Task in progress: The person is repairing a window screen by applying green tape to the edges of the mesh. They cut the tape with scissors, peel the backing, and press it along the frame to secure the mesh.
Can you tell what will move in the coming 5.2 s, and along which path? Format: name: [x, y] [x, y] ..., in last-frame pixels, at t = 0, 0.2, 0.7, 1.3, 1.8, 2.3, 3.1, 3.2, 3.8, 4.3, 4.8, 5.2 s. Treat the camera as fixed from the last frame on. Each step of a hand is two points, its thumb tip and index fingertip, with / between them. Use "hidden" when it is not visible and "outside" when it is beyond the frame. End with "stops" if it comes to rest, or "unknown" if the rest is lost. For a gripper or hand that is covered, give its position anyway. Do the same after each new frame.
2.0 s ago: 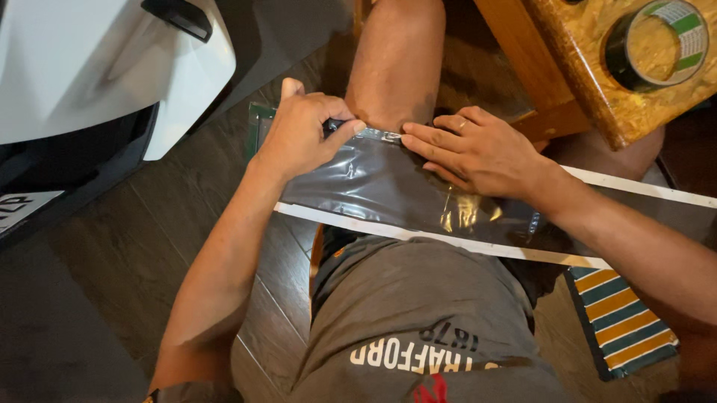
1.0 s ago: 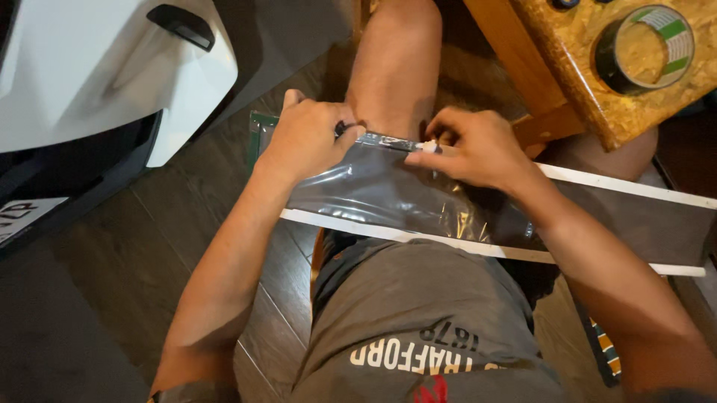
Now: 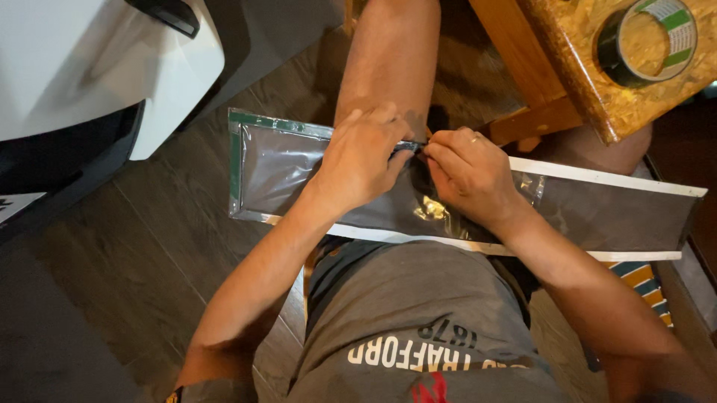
long mesh window screen with taped edges: [462, 199] [463, 200] [465, 198] [468, 199] [454, 200] [448, 192] [461, 192] stops
small black-handled scissors: [403, 147] [404, 147] [398, 142] [401, 145] [402, 142] [411, 137] [400, 136] [398, 136] [399, 136] [400, 136] [390, 135] [393, 134]
left hand: [408, 152]/[405, 140] [408, 154]/[404, 141] [408, 149]/[405, 137] [411, 154]/[407, 139] [415, 147]/[412, 147] [410, 141]/[413, 142] [417, 139]/[416, 138] [417, 139]/[414, 139] [418, 141]/[413, 140] [419, 141]/[415, 139] [411, 141]/[409, 137] [411, 142]/[410, 139]
right hand: [431, 157]/[429, 148] [429, 157]/[427, 147] [428, 158]/[424, 148] [428, 163]/[436, 140] [429, 160]/[445, 147] [443, 155]/[444, 155] [442, 142]/[444, 137] [436, 152]/[444, 136] [438, 151]/[444, 146] [441, 147]/[441, 139] [435, 165]/[436, 145] [423, 156]/[448, 139]

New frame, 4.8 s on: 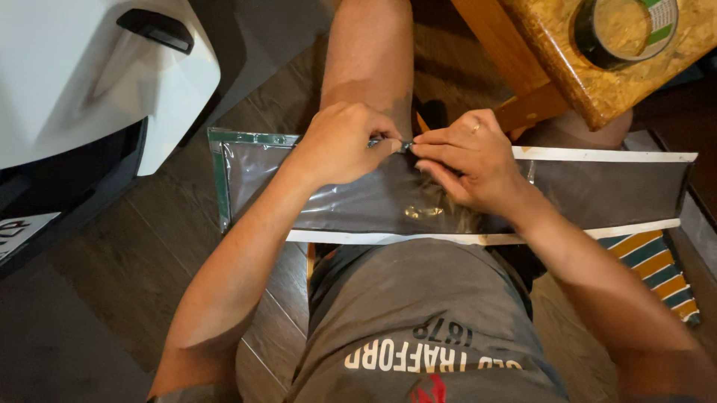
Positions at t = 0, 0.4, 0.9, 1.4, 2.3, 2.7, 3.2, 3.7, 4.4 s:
long mesh window screen with taped edges: [448, 193] [446, 196] [449, 197] [452, 197] [461, 203] [462, 201] [431, 198] [435, 205] [446, 203]
small black-handled scissors: [375, 140] [377, 138] [368, 144] [362, 137] [361, 145] [350, 133] [331, 118] [378, 158] [372, 149]
left hand: [395, 144]/[394, 140] [395, 145]/[394, 142] [391, 149]/[389, 145] [385, 144]/[388, 140] [390, 152]/[390, 145] [377, 145]/[379, 136] [348, 123]/[340, 128] [399, 175]/[375, 159] [402, 153]/[386, 148]
right hand: [420, 166]/[418, 147] [409, 158]/[433, 139] [430, 153]/[421, 146] [432, 146]/[421, 142] [442, 156]/[425, 145] [441, 154]/[418, 139] [385, 140]/[407, 142] [412, 161]/[404, 150] [432, 165]/[408, 140]

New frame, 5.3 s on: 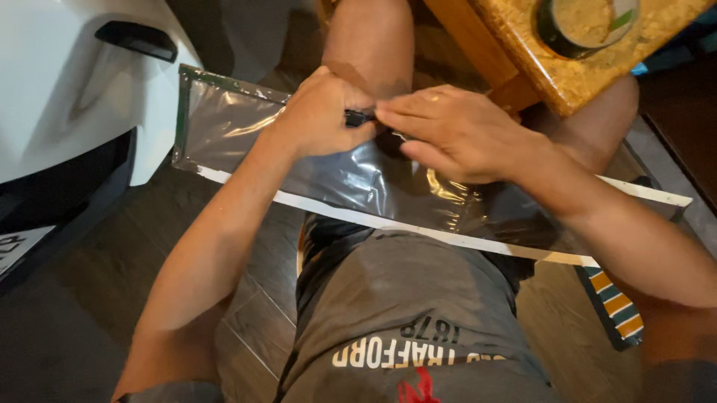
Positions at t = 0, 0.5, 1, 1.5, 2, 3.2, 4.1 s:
small black-handled scissors: [356, 118] [350, 119] [347, 117] [346, 113] [344, 115] [353, 126] [429, 134]
left hand: [374, 132]/[368, 119] [373, 133]/[362, 125] [368, 133]/[357, 126] [367, 127]/[353, 121] [366, 129]/[355, 123] [366, 136]/[358, 125] [430, 140]/[426, 136]
right hand: [408, 152]/[385, 118] [421, 169]/[401, 134] [444, 175]/[422, 142] [427, 136]/[439, 96] [440, 177]/[418, 143] [437, 153]/[447, 134] [442, 149]/[448, 133]

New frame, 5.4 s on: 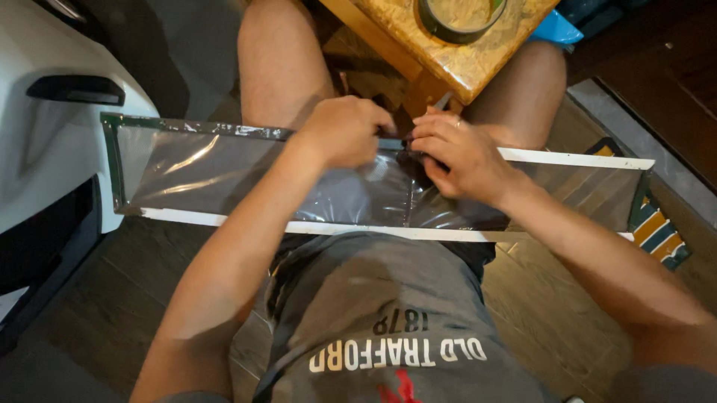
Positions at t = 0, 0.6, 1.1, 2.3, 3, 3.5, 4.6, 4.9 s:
left hand: [377, 140]/[390, 131] [395, 134]/[398, 120] [390, 148]/[397, 129] stops
right hand: [425, 161]/[415, 147] [418, 178]/[397, 154] [454, 181]/[439, 153] [426, 161]/[425, 151] [425, 158]/[423, 148] [425, 156]/[426, 149] [426, 147]/[432, 145] [432, 144]/[433, 139]

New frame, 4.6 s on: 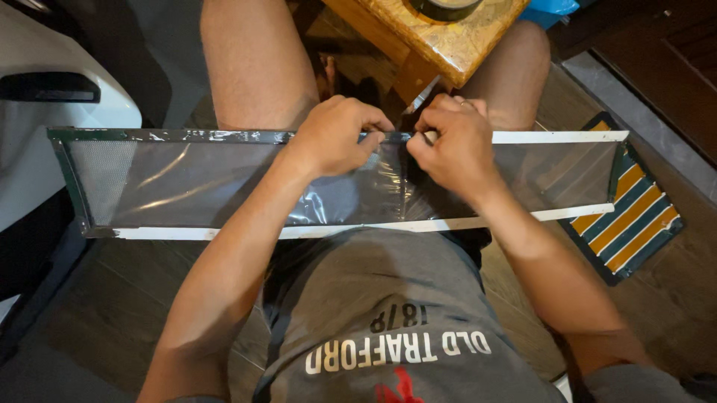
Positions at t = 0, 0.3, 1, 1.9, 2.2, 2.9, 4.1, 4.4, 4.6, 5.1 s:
long mesh window screen with taped edges: [353, 182] [351, 184] [350, 184] [340, 188] [339, 191] [351, 212] [370, 198] [372, 201] [375, 204] [369, 204]
small black-handled scissors: hidden hidden hidden hidden hidden [385, 155] hidden hidden hidden [368, 161]
left hand: [381, 137]/[387, 131] [378, 135]/[384, 130] [379, 137]/[384, 131] [346, 144]/[358, 136] [348, 146]/[362, 139] [382, 168]/[375, 171] [383, 156]/[386, 152] [393, 159]/[379, 166] [394, 164]/[384, 169] [389, 159]/[381, 164]
right hand: [414, 135]/[421, 134] [420, 132]/[421, 127] [416, 134]/[422, 132] [400, 170]/[406, 147] [402, 150]/[413, 143] [397, 168]/[401, 157] [415, 155]/[404, 150] [414, 174]/[411, 156] [425, 173]/[421, 158] [436, 163]/[422, 149]

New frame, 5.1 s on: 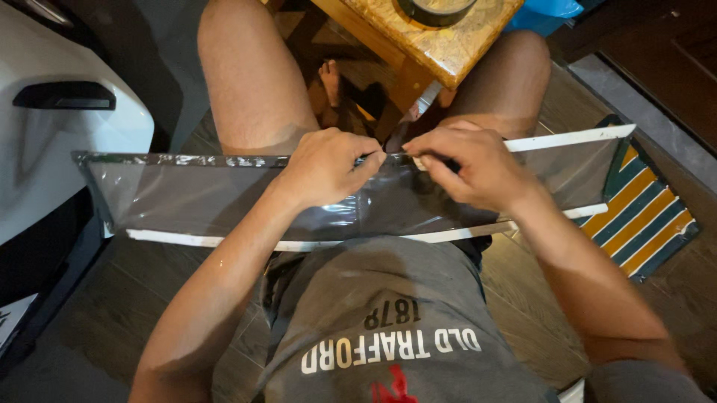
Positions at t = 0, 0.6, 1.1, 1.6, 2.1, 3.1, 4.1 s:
long mesh window screen with taped edges: [361, 201] [360, 203] [361, 206] [364, 206] [368, 205] [357, 192] [291, 201]
small black-handled scissors: [361, 160] [370, 157] [374, 164] [374, 164] [369, 161] [341, 147] [274, 150]
left hand: [381, 159]/[374, 163] [380, 159]/[376, 163] [386, 168]/[380, 171] [388, 169]/[382, 171] [382, 165]/[377, 167] [364, 150]/[363, 150] [306, 152]/[309, 153]
right hand: [425, 162]/[412, 148] [400, 159]/[423, 142] [427, 166]/[425, 156] [437, 170]/[423, 159] [440, 167]/[433, 167] [438, 154]/[444, 143] [388, 180]/[373, 157]

